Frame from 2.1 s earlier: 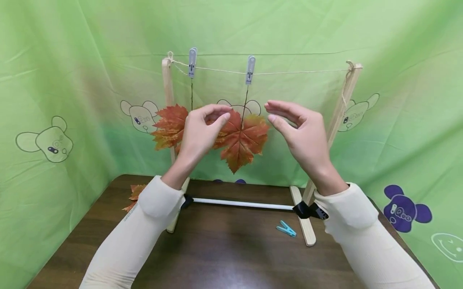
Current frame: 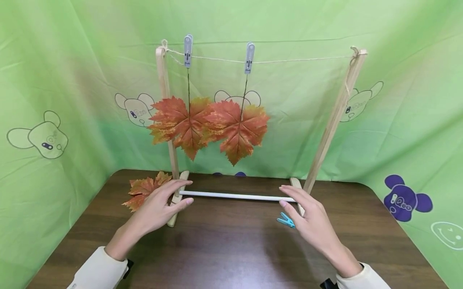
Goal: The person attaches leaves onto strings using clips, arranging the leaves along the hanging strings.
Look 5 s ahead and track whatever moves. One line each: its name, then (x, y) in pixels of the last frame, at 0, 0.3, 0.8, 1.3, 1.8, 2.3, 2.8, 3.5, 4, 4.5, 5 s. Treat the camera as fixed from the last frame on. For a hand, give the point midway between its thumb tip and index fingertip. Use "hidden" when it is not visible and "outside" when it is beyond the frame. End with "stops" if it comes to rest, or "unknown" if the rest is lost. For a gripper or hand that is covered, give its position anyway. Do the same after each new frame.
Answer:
orange maple leaf: (145, 191) (145, 191) (145, 191) (145, 191) (145, 191) (145, 191) (145, 191) (145, 191) (153, 183) (154, 182) (151, 189)
left hand: (205, 190) (200, 195) (190, 199) (182, 201) stops
right hand: (293, 194) (290, 200) (288, 204) (289, 204) (290, 205) (291, 207) (292, 209) (292, 210) stops

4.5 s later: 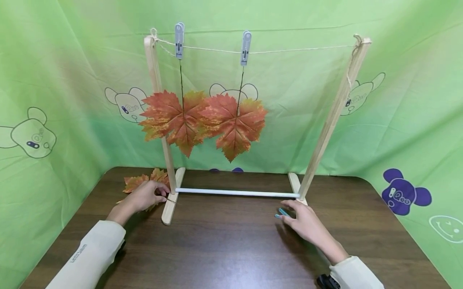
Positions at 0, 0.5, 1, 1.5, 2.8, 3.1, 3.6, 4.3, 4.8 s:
orange maple leaf: (145, 184) (141, 192) (135, 205) (134, 206) (135, 212) (136, 216) (140, 220) (142, 219) (151, 222)
turquoise clothespin: (282, 214) (282, 214) (282, 214) (282, 212) (282, 212) (281, 210) (280, 206) (277, 202) (280, 201)
left hand: (181, 197) (180, 199) (179, 199) (179, 200) (181, 201) (183, 202) (184, 202) (189, 202) (199, 203)

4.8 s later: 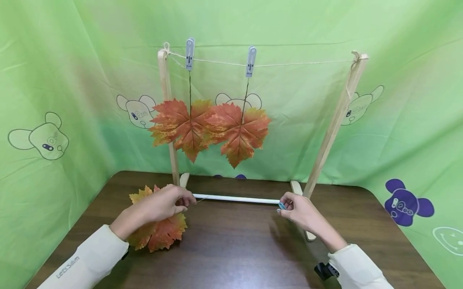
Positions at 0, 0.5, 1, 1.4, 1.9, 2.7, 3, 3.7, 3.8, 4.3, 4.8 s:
orange maple leaf: (157, 222) (167, 225) (184, 224) (207, 216) (230, 207) (260, 184) (277, 173) (291, 154) (293, 151) (297, 143) (296, 138)
turquoise clothespin: (282, 206) (285, 205) (290, 204) (295, 199) (303, 192) (309, 179) (311, 176) (313, 169) (314, 168) (315, 158) (315, 142)
left hand: (203, 207) (216, 205) (234, 199) (252, 186) (268, 175) (295, 148) (305, 137) (319, 115) (321, 112) (323, 103) (323, 100)
right hand: (291, 210) (294, 209) (297, 208) (303, 203) (310, 194) (316, 180) (318, 176) (322, 169) (322, 169) (324, 158) (325, 142)

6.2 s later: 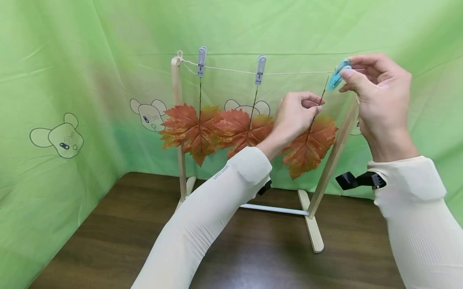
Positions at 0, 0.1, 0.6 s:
turquoise clothespin: (339, 75) (338, 71) (338, 60)
right hand: (355, 66) (354, 62) (354, 50)

